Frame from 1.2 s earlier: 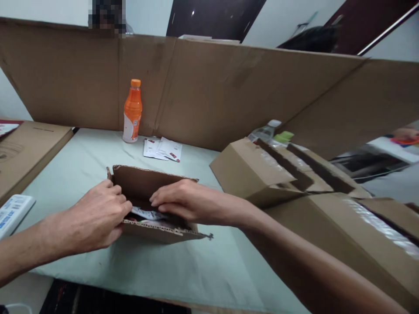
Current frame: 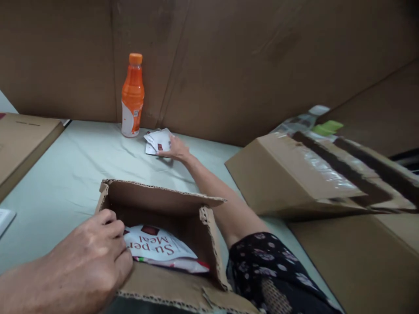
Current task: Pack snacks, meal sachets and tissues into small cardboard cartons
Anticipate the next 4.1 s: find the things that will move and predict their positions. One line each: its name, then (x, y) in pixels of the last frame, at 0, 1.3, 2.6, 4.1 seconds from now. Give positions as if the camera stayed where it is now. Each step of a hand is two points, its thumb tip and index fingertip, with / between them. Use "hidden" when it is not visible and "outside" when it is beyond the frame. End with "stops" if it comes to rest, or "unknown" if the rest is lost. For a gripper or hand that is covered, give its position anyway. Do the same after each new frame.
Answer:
small cardboard carton with torn flaps: (167, 244) (164, 244) (172, 235) (157, 242)
white meal sachet: hidden (155, 248) (154, 238) hidden
white meal sachet: (151, 150) (151, 150) (156, 155) (157, 235)
left hand: (127, 264)/(122, 274) (114, 255)/(112, 258) (117, 264)/(116, 269) (96, 263)/(90, 212)

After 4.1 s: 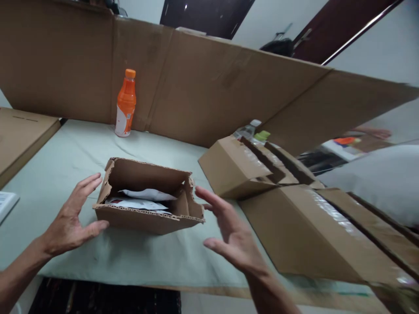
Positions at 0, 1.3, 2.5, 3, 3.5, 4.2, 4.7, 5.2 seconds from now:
small cardboard carton with torn flaps: (149, 199) (142, 191) (274, 213) (270, 215) (270, 215) (270, 215) (270, 215) (258, 215)
left hand: (105, 217)/(102, 180) (107, 199)/(117, 178) (240, 249)/(250, 212) (204, 285)/(214, 262) (161, 228)/(163, 207) (145, 301)/(156, 266) (125, 234)/(125, 213) (130, 272)/(138, 246)
right hand: (202, 235)/(202, 188) (165, 214)/(164, 184) (269, 232)/(349, 243) (271, 275)/(279, 261) (176, 212)/(180, 197) (195, 265)/(193, 243) (203, 282)/(197, 261) (285, 223)/(281, 212)

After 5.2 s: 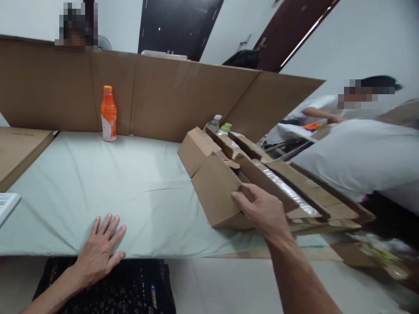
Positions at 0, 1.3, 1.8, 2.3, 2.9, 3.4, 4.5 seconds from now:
small cardboard carton with torn flaps: (223, 192) (130, 214) (130, 212) (117, 194) (102, 190) (103, 187) (107, 188)
bunch of white meal sachets: hidden (122, 212) (128, 199) (141, 148) (132, 150) stops
pink and white snack packet: hidden (115, 215) (115, 215) (115, 215) (115, 215) (115, 215) (109, 203)
left hand: (121, 250)/(126, 228) (93, 219)/(94, 184) (89, 220)/(93, 183) (84, 212)/(83, 176) (81, 207)/(84, 178) (85, 213)/(83, 178) (86, 217)/(83, 178)
right hand: (233, 190)/(234, 184) (129, 206)/(124, 206) (127, 180)/(133, 195) (138, 140)/(141, 143) (108, 196)/(107, 194) (123, 192)/(101, 178) (114, 199)/(107, 199)

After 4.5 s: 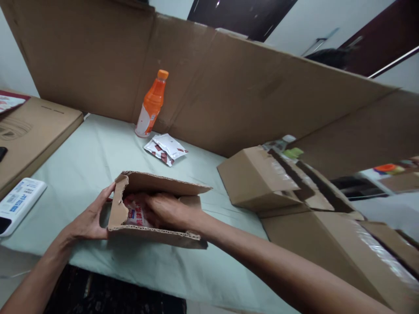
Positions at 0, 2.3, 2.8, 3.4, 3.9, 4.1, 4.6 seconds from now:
small cardboard carton with torn flaps: (156, 209) (70, 92) stops
small cardboard carton with printed flap: (254, 179) hidden (190, 243) (190, 248) (159, 222) stops
pink and white snack packet: (139, 213) (162, 135) stops
orange-edged packet and white sachet bunch: hidden hidden (195, 240) (166, 230) (230, 130) (173, 165) (173, 165)
red snack packet: hidden hidden (183, 257) (183, 257) (183, 257) (183, 257) (134, 228)
left hand: (119, 232)/(118, 181) (103, 138)/(68, 110) (144, 259)/(142, 179) (141, 265)/(138, 192) (113, 246)/(108, 183) (118, 246)/(111, 184) (116, 246)/(112, 183)

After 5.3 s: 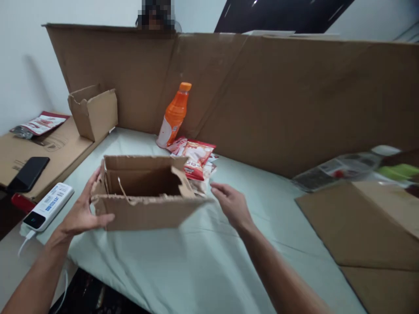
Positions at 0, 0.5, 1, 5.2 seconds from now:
small cardboard carton with printed flap: (144, 194) (119, 124) (119, 120) (119, 120)
small brown cardboard carton: (360, 222) (360, 222) outside (62, 140)
left hand: (115, 214)/(100, 167) (119, 128)/(101, 121) (135, 182)/(123, 162) (49, 162)/(9, 140)
right hand: (210, 188)/(207, 187) (206, 210)/(202, 205) outside unknown

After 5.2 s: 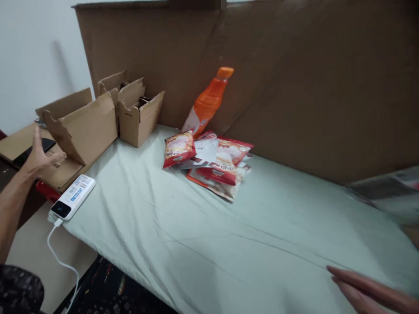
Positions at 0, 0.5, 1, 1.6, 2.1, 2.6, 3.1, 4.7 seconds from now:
small brown cardboard carton: (82, 129) hidden hidden (92, 117) stops
cardboard carton with clear tape: hidden outside outside outside (286, 302) (291, 306) (234, 252) (105, 136)
bunch of white meal sachets: hidden hidden hidden (293, 285) (254, 262) (251, 262) (273, 107) (199, 143)

